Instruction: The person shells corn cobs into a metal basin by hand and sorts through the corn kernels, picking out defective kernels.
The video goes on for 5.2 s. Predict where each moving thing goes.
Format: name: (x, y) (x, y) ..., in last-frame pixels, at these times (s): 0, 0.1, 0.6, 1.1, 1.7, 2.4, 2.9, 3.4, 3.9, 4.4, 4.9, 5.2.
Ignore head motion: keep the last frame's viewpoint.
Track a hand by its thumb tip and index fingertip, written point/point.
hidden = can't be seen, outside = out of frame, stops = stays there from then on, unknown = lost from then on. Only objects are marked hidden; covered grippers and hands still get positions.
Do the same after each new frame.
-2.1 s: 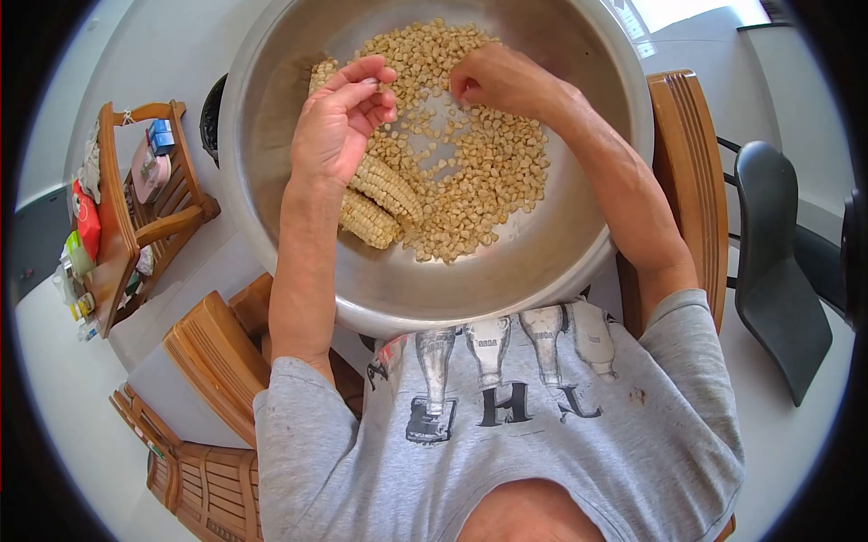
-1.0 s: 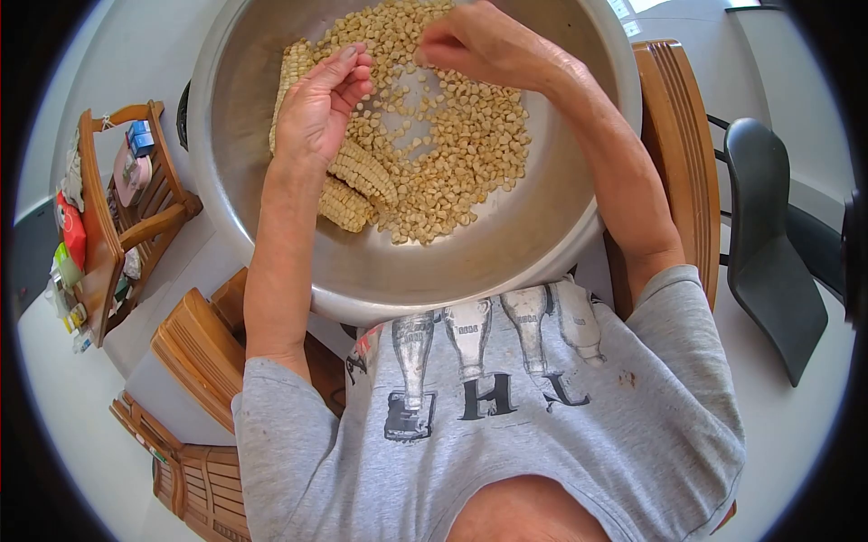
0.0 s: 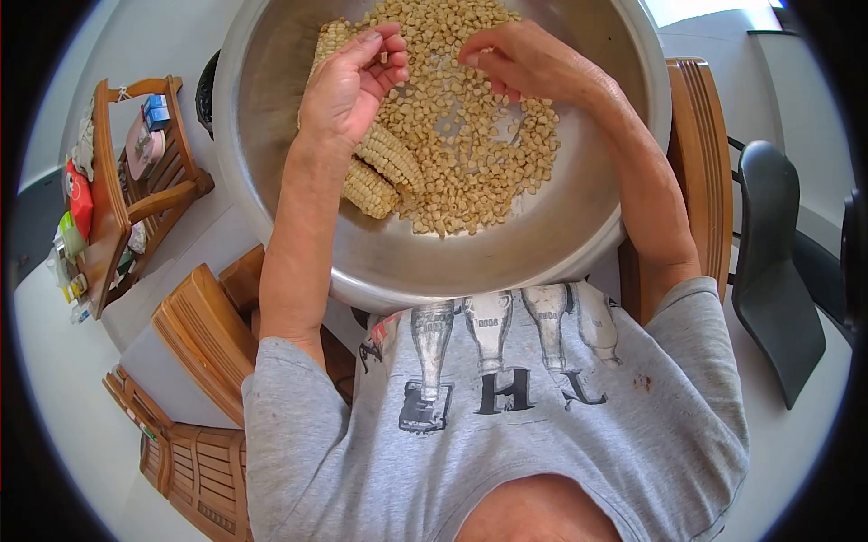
loose pale yellow corn kernels: (454, 125) (455, 124) (451, 118) (462, 117) (467, 96) (467, 96) (467, 96) (467, 96) (467, 96) (467, 96) (448, 122) (453, 125)
left hand: (375, 35)/(394, 28) (368, 32)/(388, 25) (358, 29)/(379, 21) (377, 31)/(388, 19) (372, 24)/(381, 25) unknown
right hand: (479, 64)/(464, 60) (474, 59)/(458, 46) (462, 57)/(442, 34) (452, 70)/(441, 35) (386, 222)/(375, 212) (414, 295)/(359, 256) (407, 322)/(351, 252) (394, 313)/(353, 258) (396, 296)/(355, 258) (510, 22)/outside (480, 77)/(478, 49) (484, 41)/(468, 37)

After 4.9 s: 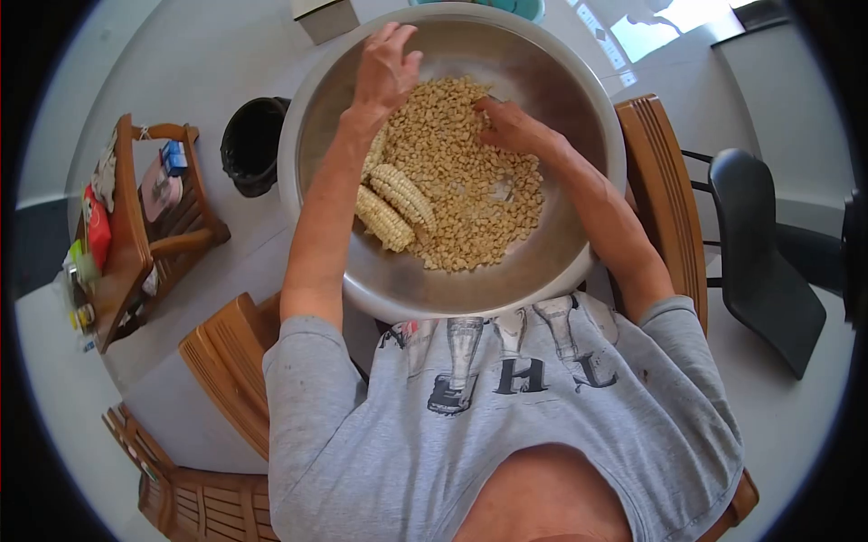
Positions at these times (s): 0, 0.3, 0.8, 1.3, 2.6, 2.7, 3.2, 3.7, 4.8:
loose pale yellow corn kernels: (458, 176) (464, 178) (467, 175) (466, 155) (468, 152) (468, 152) (468, 152) (468, 152) (462, 177)
left hand: (419, 50)/(414, 26) (431, 85)/(427, 73) (423, 104)/(424, 93) (426, 85)/(417, 93) (412, 66)/(414, 63) (411, 67)/(414, 64) (416, 71)/(416, 68) (416, 74)/(416, 69) (406, 78)/(405, 74)
right hand: (482, 139)/(478, 115) (484, 110)/(471, 106) (489, 103)/(473, 87) (469, 121)/(461, 114) (428, 239)/(425, 238) (428, 239)/(425, 239) (428, 236)/(425, 237) (426, 229)/(416, 227) (484, 149)/(478, 148)

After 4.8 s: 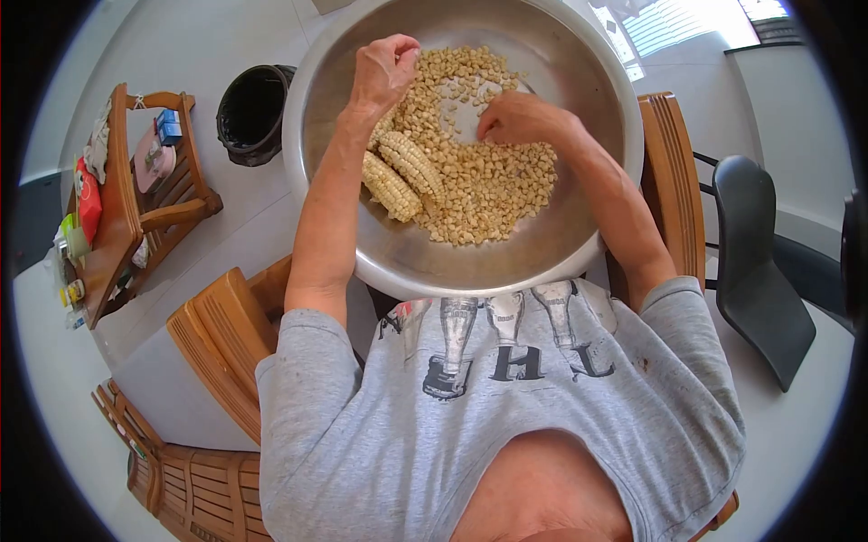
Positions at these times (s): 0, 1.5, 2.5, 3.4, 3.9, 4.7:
loose pale yellow corn kernels: (468, 154) (487, 167) (475, 152) (468, 143) (476, 147) (475, 147)
left hand: (417, 49)/(416, 45) (455, 66)/(472, 70) (430, 40)/(439, 43) (411, 34)/(419, 44) (422, 42)/(431, 40) (423, 43)/(432, 40)
right hand: (492, 128)/(485, 127) (477, 66)/(478, 60) (490, 128)/(489, 122) (486, 195)/(481, 201) (499, 94)/(492, 88) (460, 115)/(461, 107)

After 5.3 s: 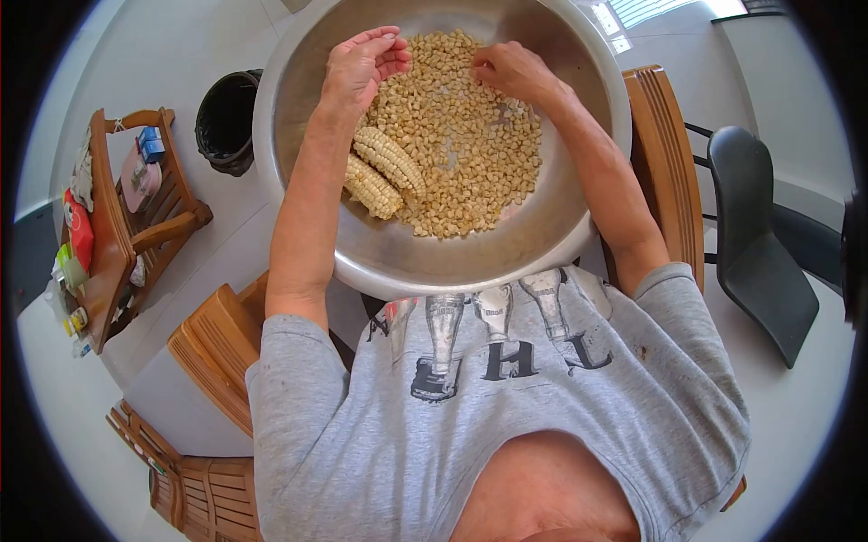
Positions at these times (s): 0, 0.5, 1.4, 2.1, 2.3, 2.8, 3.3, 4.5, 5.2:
loose pale yellow corn kernels: (453, 138) (466, 119) (466, 119) (448, 135) (447, 142) (437, 126) (440, 113) (444, 136) (454, 119)
left hand: (390, 34)/(398, 30) (439, 48)/(441, 70) (556, 255)/(576, 217) (543, 264)/(563, 229) (548, 265)/(564, 229) (548, 264)/(562, 229) (547, 267)/(563, 228) (545, 262)/(559, 233) (434, 168)/(447, 165)
right hand: (477, 75)/(477, 71) (450, 59)/(445, 39) outside (507, 107)/(495, 84) (486, 126)/(469, 103) (486, 166)/(445, 147) (465, 231)/(434, 231) (459, 108)/(442, 112) (503, 79)/(486, 74)

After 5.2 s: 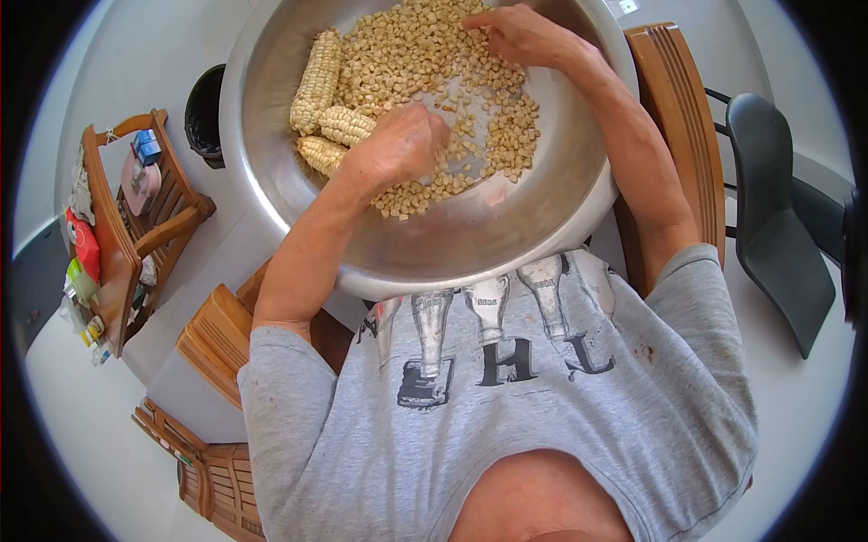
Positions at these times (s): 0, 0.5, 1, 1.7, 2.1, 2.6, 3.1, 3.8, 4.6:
loose pale yellow corn kernels: (437, 88) (440, 105) (439, 121) (451, 111) (436, 96) (427, 99) (427, 105) (436, 106) (436, 106)
single corn kernel: hidden hidden hidden hidden hidden hidden hidden (396, 83) (403, 55)
left hand: (422, 143)/(436, 138) (414, 109)/(431, 99) (413, 98)/(420, 91) (392, 36)/(403, 31) (353, 34)/(357, 22) (340, 25)/(347, 16) (341, 23)/(348, 14) (351, 25)/(360, 15) (382, 39)/(391, 33)
right hand: (493, 39)/(474, 35) (481, 77)/(467, 84) (455, 101)/(454, 99) (436, 37)/(434, 33) (466, 101)/(467, 96) (445, 85)/(438, 77) (425, 80)/(407, 74) (401, 86)/(398, 84) (406, 52)/(406, 69)

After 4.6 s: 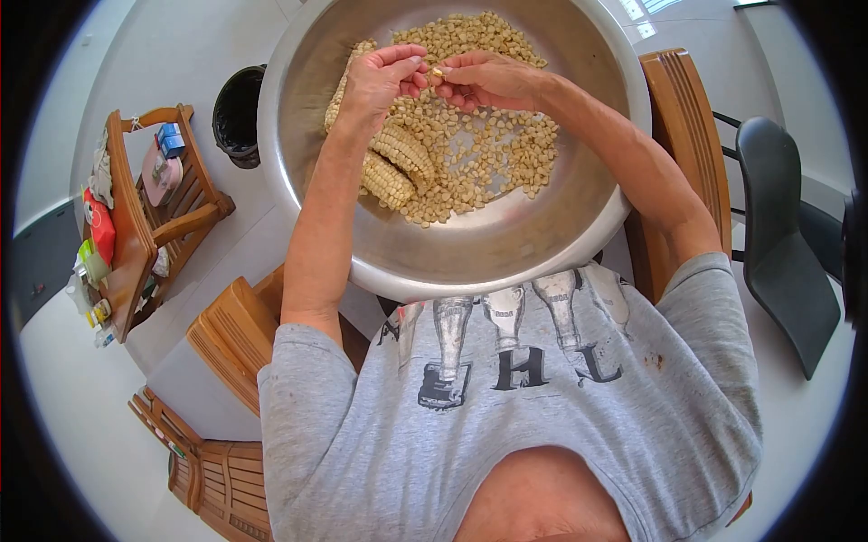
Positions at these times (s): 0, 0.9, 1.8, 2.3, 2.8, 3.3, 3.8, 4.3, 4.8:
right hand: (439, 72)/(437, 88) (526, 170)/(525, 168) (469, 163)/(461, 155) (470, 149)/(466, 149) (475, 189)/(464, 195) (512, 95)/(505, 99) (524, 108)/(530, 109) (535, 107)/(532, 99) (550, 132)/(544, 126)

